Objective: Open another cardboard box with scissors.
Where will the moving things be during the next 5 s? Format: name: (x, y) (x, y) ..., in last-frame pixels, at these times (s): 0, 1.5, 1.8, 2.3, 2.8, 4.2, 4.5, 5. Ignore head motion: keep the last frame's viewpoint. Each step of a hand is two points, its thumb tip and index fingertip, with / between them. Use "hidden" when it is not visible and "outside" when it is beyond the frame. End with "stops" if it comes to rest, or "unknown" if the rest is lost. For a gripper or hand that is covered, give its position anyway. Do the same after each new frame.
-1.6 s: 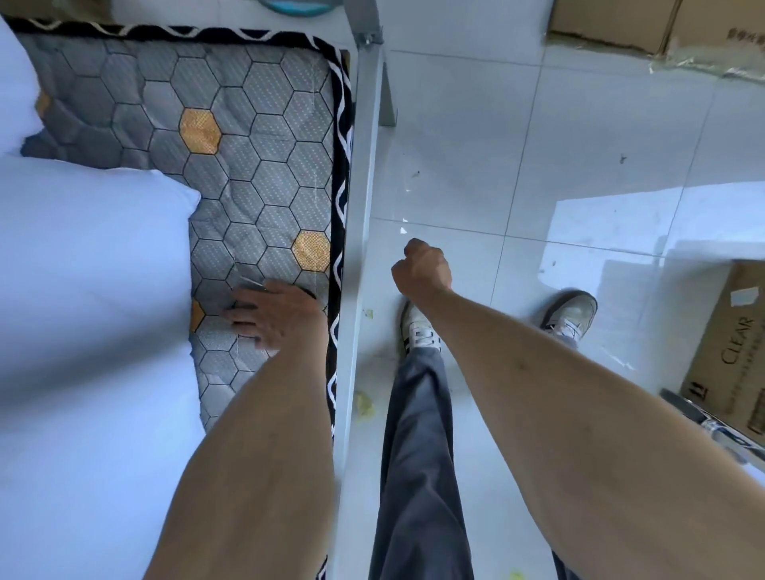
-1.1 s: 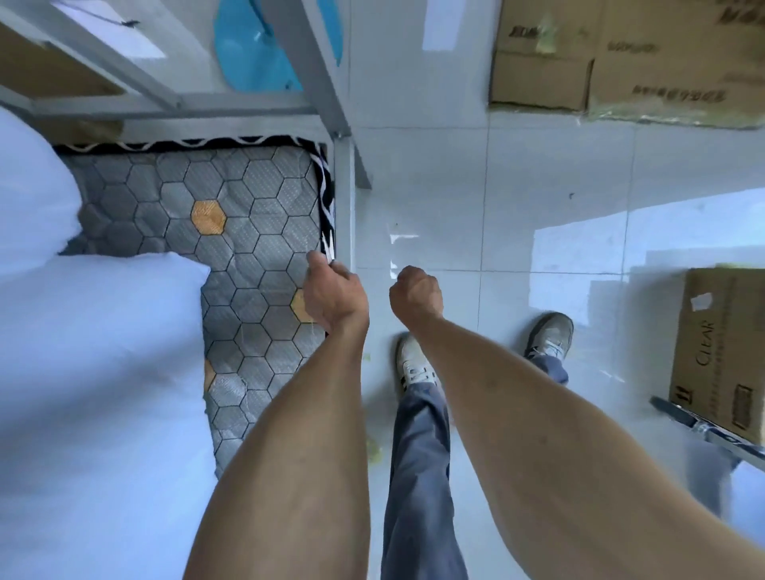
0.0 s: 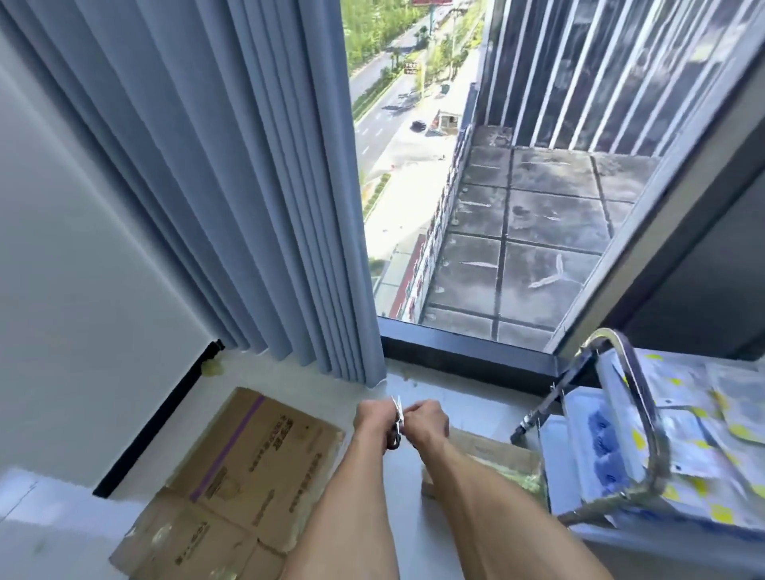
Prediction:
black-handled scissors: (396, 425) (461, 424) (455, 441) (442, 441) (436, 445) (483, 463) stops
cardboard box with yellow-green tape: (490, 466) (490, 466) (490, 466) (490, 487) stops
left hand: (389, 419)/(391, 416) (435, 407)/(434, 411) (424, 452)/(418, 449) (432, 454)/(427, 451) (431, 456)/(430, 458) (463, 463)/(460, 467) (457, 464)/(456, 467) (457, 463)/(452, 466)
right hand: (411, 423)/(398, 419) (472, 433)/(465, 435) (467, 452)/(460, 448) (455, 446)/(447, 446) (453, 451)/(446, 449) (495, 464)/(493, 469) (490, 465)/(486, 468) (493, 465)/(492, 471)

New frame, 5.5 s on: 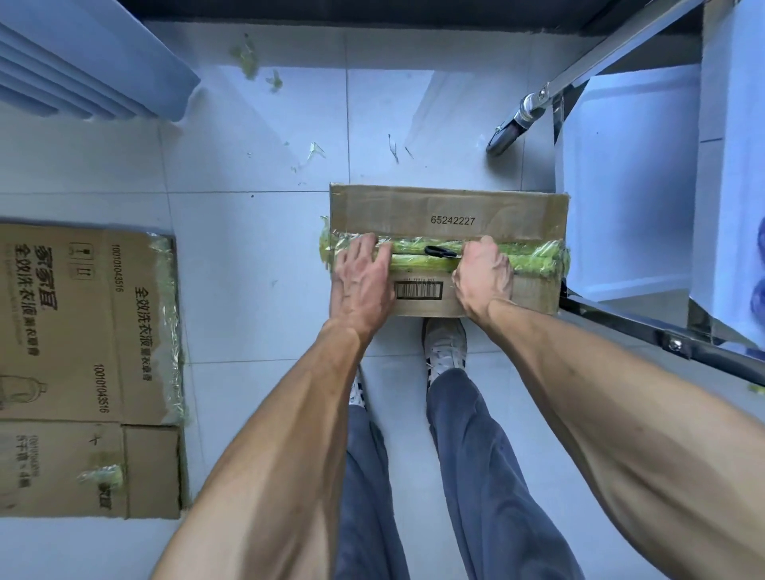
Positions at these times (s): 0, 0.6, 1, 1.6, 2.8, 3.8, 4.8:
black-handled scissors: (452, 254) (502, 261) (543, 264) (537, 208) (559, 216) (326, 218) (360, 271)
cardboard box with yellow-green tape: (447, 252) (446, 258) (446, 257) (447, 251) (421, 238) (244, 253) (253, 251)
left hand: (372, 276)/(384, 250) (424, 285)/(416, 259) (419, 279)/(409, 261) (368, 250)/(326, 241) (323, 220)/(275, 209) (228, 242)/(222, 238) (265, 278)/(258, 263)
right hand: (478, 252)/(471, 261) (530, 261)/(522, 266) (574, 270)/(563, 270) (543, 237)/(549, 230) (547, 253)/(551, 248) (355, 250)/(348, 242) (351, 284)/(378, 271)

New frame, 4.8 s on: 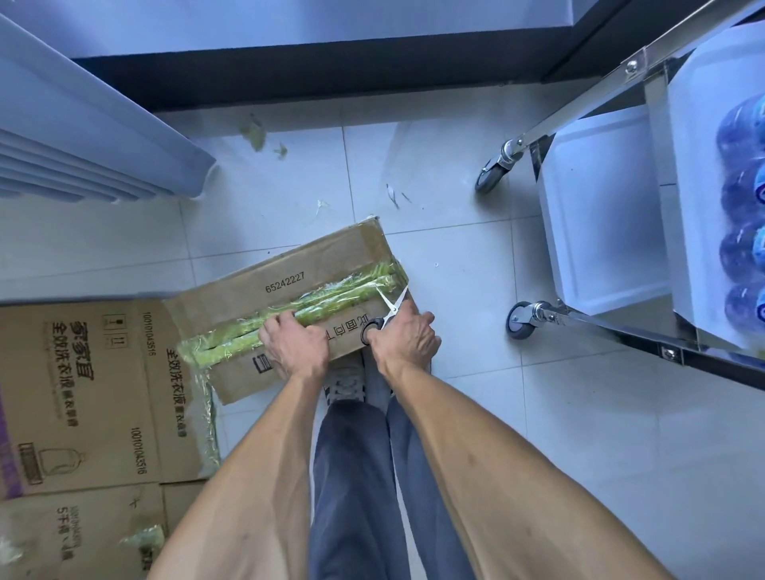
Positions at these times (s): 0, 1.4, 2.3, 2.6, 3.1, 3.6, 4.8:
black-handled scissors: (386, 317) (406, 299) (446, 289) (440, 275) (445, 303) (298, 368) (177, 391)
left hand: (302, 333)/(293, 319) (314, 301)/(307, 291) (343, 305)/(340, 308) (348, 306)/(342, 312) (344, 323)/(348, 327) (204, 409)/(195, 396) (127, 423)/(123, 409)
right hand: (380, 329)/(402, 315) (417, 314)/(412, 308) (461, 317)/(446, 288) (455, 294)/(437, 279) (452, 319)/(454, 306) (288, 376)/(300, 364) (161, 404)/(187, 390)

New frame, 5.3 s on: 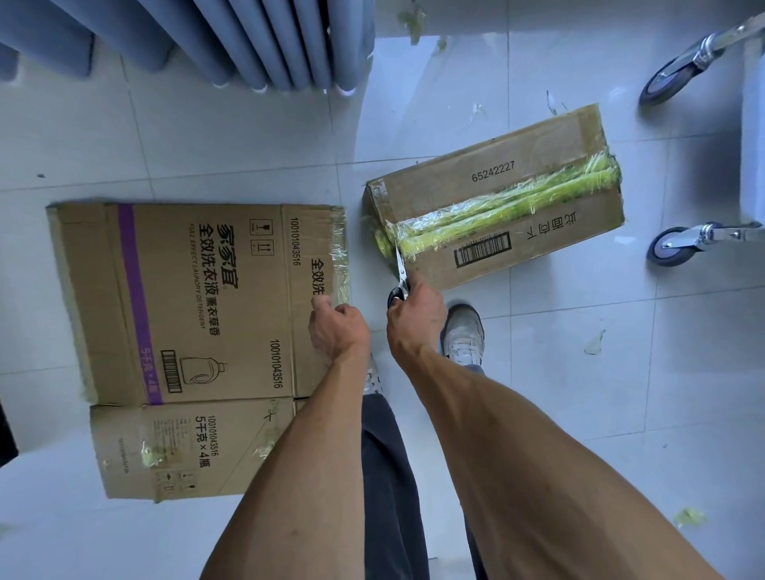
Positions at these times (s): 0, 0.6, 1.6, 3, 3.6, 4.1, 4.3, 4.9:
black-handled scissors: (400, 283) (416, 308) (515, 209) (556, 135) (534, 145) (573, 130) (633, 103) (617, 130)
cardboard box with yellow-green tape: (496, 201) (496, 201) (495, 200) (483, 208) (472, 212) (468, 214) (473, 212) (466, 220)
left hand: (338, 306)/(328, 298) (358, 275)/(362, 260) (428, 267)/(428, 237) (474, 171)/(447, 115) (469, 158)/(461, 134) (497, 216)/(443, 209) (462, 218)/(415, 220) (438, 248)/(384, 232)
right hand: (405, 298)/(405, 288) (404, 322)/(416, 315) (502, 225)/(513, 212) (543, 176)/(549, 145) (523, 179)/(524, 161) (557, 182)/(570, 150) (604, 157)/(626, 126) (605, 161)/(613, 134)

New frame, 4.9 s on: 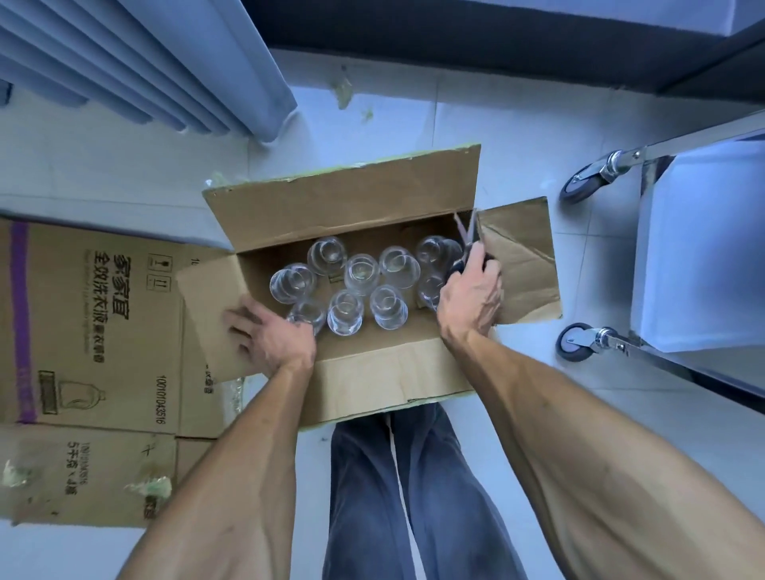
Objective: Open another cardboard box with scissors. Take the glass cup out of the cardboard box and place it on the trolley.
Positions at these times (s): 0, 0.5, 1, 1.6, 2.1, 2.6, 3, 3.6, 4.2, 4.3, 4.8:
black-handled scissors: (466, 249) (377, 310) (280, 429) outside outside outside outside hidden hidden hidden hidden
cardboard box with yellow-green tape: (365, 289) (369, 270) stops
left hand: (296, 327)/(241, 304) (285, 331)/(291, 317) (245, 472)/(234, 455) outside outside outside outside (267, 555)/(258, 537) (370, 321)/(362, 308) (370, 309)/(357, 292) (383, 286)/(352, 262)
right hand: (465, 271)/(478, 245) (383, 316)/(395, 316) (300, 415)/(311, 411) outside outside outside outside (328, 495)/(317, 487) (456, 295)/(458, 279) (452, 292)/(456, 273) (440, 272)/(445, 238)

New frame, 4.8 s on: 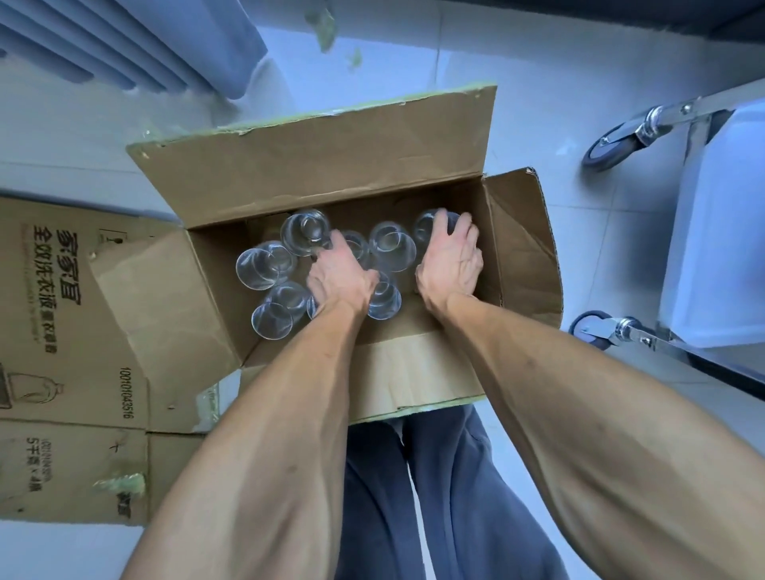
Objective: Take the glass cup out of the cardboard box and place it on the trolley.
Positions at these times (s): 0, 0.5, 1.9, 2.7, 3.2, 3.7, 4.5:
clear glass cup: (348, 249) (347, 250) (480, 491) outside hidden hidden (736, 256)
clear glass cup: (435, 230) (432, 233) (650, 463) outside hidden hidden outside
left hand: (371, 269)/(334, 241) (364, 266)/(322, 243) (571, 579)/(491, 557) outside outside outside outside
right hand: (440, 253)/(446, 212) (423, 257)/(444, 223) (660, 541)/(709, 498) outside outside outside outside

